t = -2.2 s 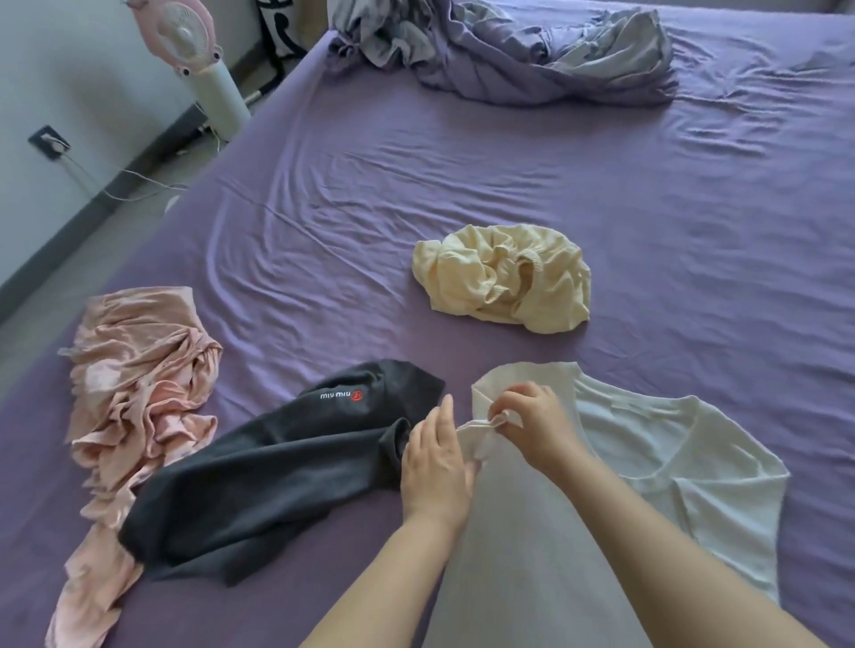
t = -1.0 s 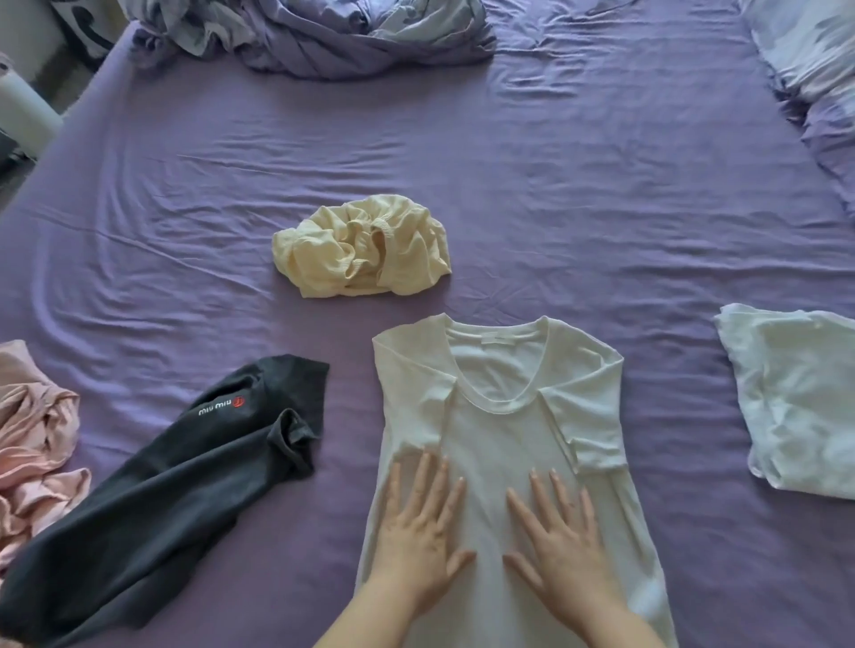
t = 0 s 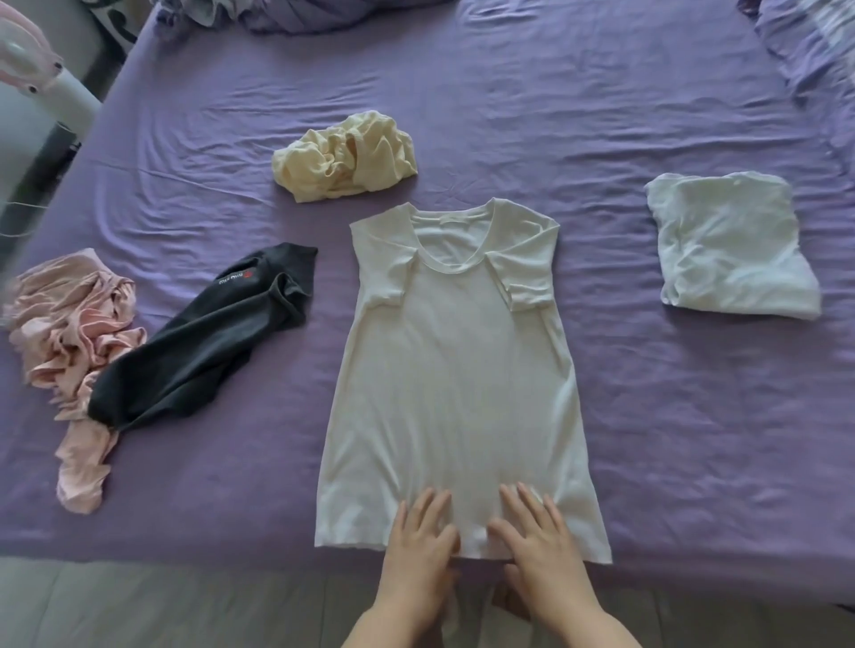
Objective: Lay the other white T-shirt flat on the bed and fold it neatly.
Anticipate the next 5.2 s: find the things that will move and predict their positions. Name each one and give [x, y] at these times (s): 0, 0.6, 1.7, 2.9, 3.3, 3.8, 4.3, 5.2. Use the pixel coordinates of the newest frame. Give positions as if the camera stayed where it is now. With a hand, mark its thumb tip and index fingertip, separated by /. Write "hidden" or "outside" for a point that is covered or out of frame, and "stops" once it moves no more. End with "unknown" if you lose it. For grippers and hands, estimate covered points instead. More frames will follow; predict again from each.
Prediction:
white T-shirt: [461, 381] [459, 376] [467, 344] [474, 337] [473, 330] [474, 331] [471, 338] [441, 321]
left hand: [449, 626]/[445, 574] [437, 559]/[442, 539] [421, 301]/[415, 297] [457, 267]/[430, 253] [400, 225]/[396, 238] [371, 226]/[351, 207] [461, 243]/[444, 209] [576, 316]/[543, 298]
right hand: [517, 609]/[498, 551] [494, 589]/[499, 545] [504, 279]/[505, 283] [497, 257]/[501, 218] [515, 219]/[519, 218] [533, 213]/[547, 201] [489, 234]/[497, 215] [538, 238]/[558, 200]

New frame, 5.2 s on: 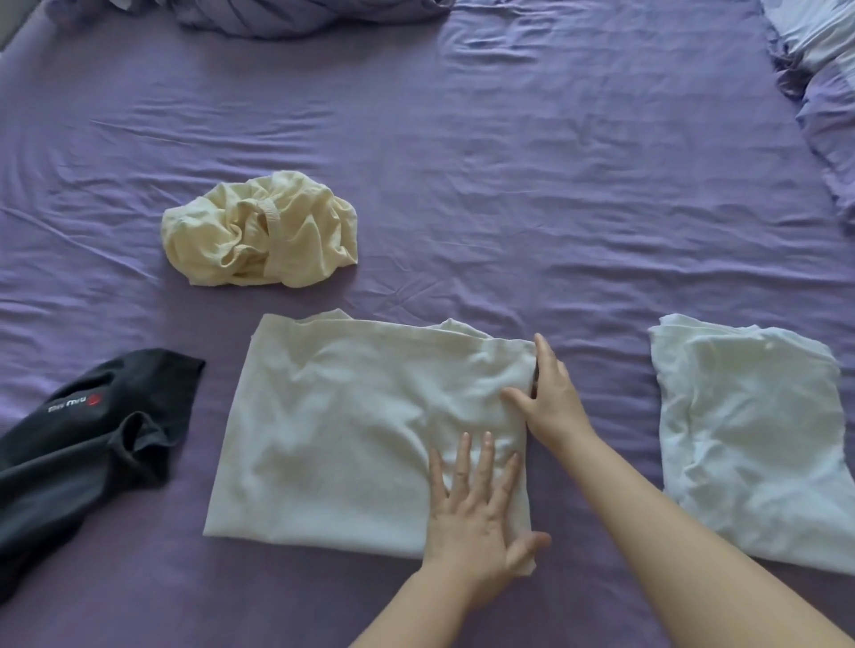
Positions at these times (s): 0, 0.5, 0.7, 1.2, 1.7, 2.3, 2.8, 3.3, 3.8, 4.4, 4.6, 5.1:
white T-shirt: [381, 434] [362, 434] [324, 441] [268, 445] [270, 444] [293, 432] [329, 435] [696, 444] [793, 451] stops
left hand: [541, 537]/[503, 474] [481, 507]/[475, 510] [394, 495]/[390, 460] [243, 494]/[223, 508] [209, 466]/[204, 461] [268, 411]/[241, 400] [309, 383]/[319, 384] [634, 374]/[633, 374] [772, 445]/[709, 372] [722, 450]/[686, 431] [733, 465]/[702, 373] [741, 446]/[754, 363]
right hand: [504, 390]/[536, 334] [478, 367]/[488, 352] [437, 356]/[447, 333] [294, 338]/[299, 329] [291, 361]/[290, 333] [354, 405]/[376, 396] [406, 381]/[396, 361] [773, 390]/[760, 367] [846, 429]/outside [816, 459]/[850, 416] [837, 391]/outside [832, 404]/[829, 343]

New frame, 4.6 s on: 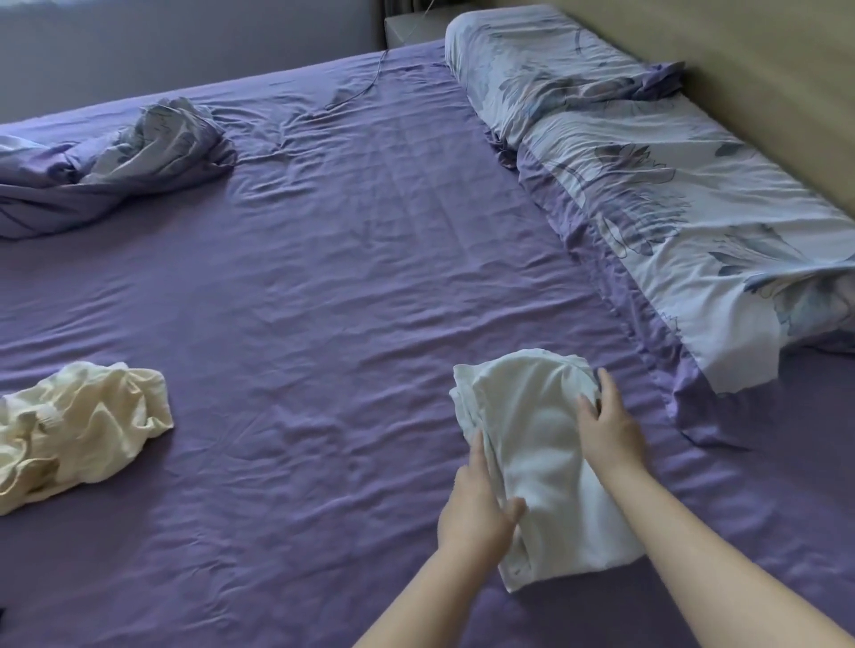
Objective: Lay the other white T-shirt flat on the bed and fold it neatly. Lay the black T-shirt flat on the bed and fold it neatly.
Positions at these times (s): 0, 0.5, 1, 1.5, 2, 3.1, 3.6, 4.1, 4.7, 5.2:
white T-shirt: [545, 468] [553, 468] [527, 452] stops
left hand: [521, 497]/[480, 423] [534, 471]/[519, 396] [514, 482]/[499, 418] [278, 635]/[270, 610] outside outside unknown
right hand: [579, 397]/[597, 370] [585, 407]/[567, 357] [546, 419]/[548, 392] [343, 639]/[340, 579] outside outside unknown

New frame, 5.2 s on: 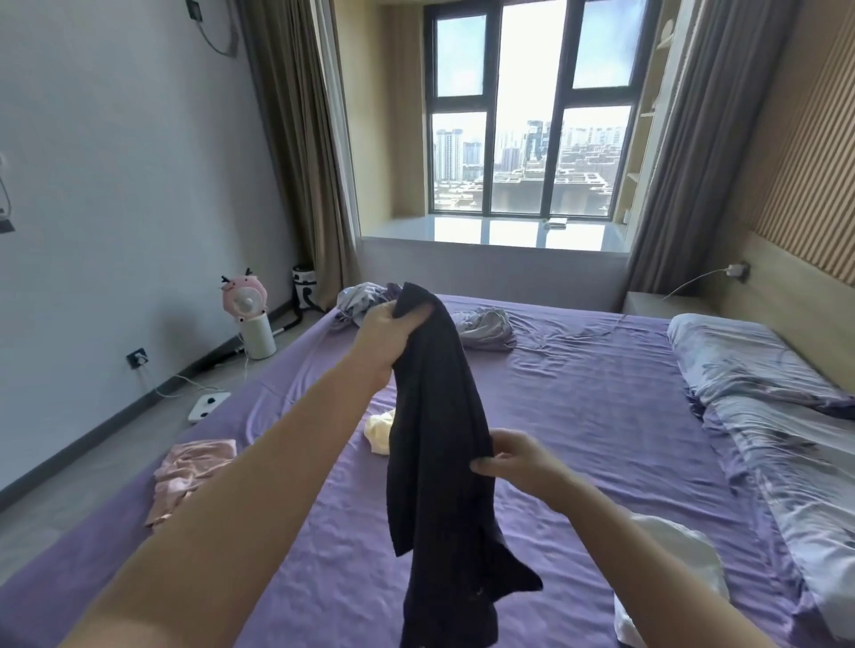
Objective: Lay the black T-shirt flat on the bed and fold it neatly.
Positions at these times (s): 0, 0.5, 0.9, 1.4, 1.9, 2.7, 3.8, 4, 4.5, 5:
black T-shirt with logo: [444, 474] [445, 469] [441, 464] [424, 485] [437, 472] [424, 485] [370, 470] [346, 448] [327, 436] [333, 480]
left hand: [430, 307]/[433, 310] [432, 413]/[400, 369] [429, 395]/[417, 366] [439, 385]/[451, 386] [416, 393]/[433, 375] [401, 410]/[421, 399] [365, 364]/[369, 367] [392, 385]/[399, 348] [358, 334]/[379, 328] [332, 354]/[339, 349]
right hand: [473, 466]/[461, 451] [461, 362]/[463, 359] [445, 376]/[452, 361] [424, 436]/[413, 437] [462, 366]/[461, 371] [494, 371]/[499, 380] [444, 360]/[453, 366] [383, 352]/[370, 349] [389, 380]/[371, 324] [431, 392]/[411, 386]

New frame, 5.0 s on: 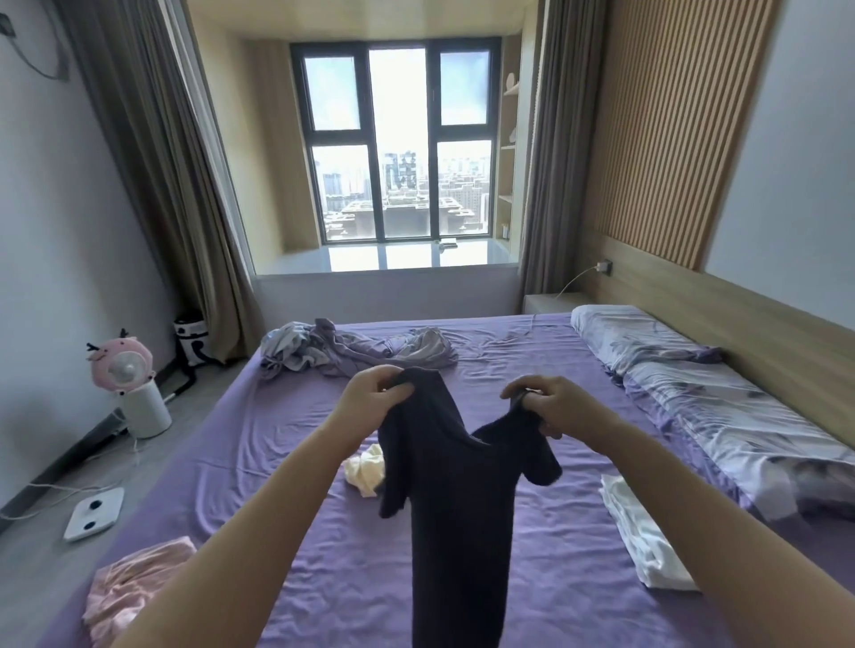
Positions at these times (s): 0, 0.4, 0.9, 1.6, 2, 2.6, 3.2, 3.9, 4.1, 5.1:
black T-shirt with logo: [462, 514] [485, 499] [536, 603] [462, 604] [457, 635] [464, 608] [448, 629] [454, 618] [454, 620] [468, 643]
left hand: [411, 389]/[420, 381] [407, 397]/[409, 398] [400, 451]/[409, 453] [398, 510]/[402, 509] [398, 503]/[402, 506] [411, 488]/[408, 487] [499, 563]/[502, 538] [527, 550]/[516, 514] [528, 550]/[515, 514] [404, 550]/[394, 526]
right hand: [525, 401]/[503, 400] [558, 437]/[571, 438] [602, 471]/[625, 468] [511, 500]/[514, 502] [501, 502]/[507, 507] [494, 481]/[504, 482] [523, 538]/[526, 513] [538, 529]/[543, 513] [545, 535]/[545, 511] [441, 565]/[448, 548]

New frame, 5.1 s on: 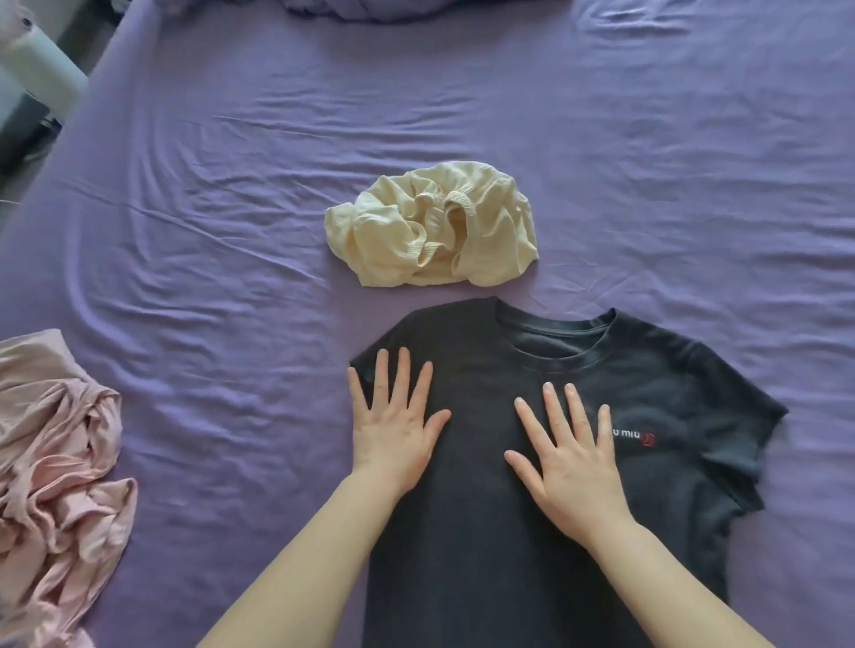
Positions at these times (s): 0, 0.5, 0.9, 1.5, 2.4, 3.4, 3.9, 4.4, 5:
black T-shirt with logo: [534, 488] [534, 488] [534, 488] [531, 523] [552, 569] [548, 538] [541, 499] [543, 505] [553, 518]
left hand: [441, 406]/[423, 358] outside/[487, 585] outside/[483, 624] outside outside [668, 511]/[657, 483] [785, 509]/[716, 455] [645, 472]/[652, 461] [452, 410]/[460, 402]
right hand: [513, 449]/[525, 404] [546, 644]/[565, 592] outside outside outside [718, 463]/[712, 428] [745, 394]/[748, 385] [690, 387]/[661, 366] [506, 463]/[494, 430]

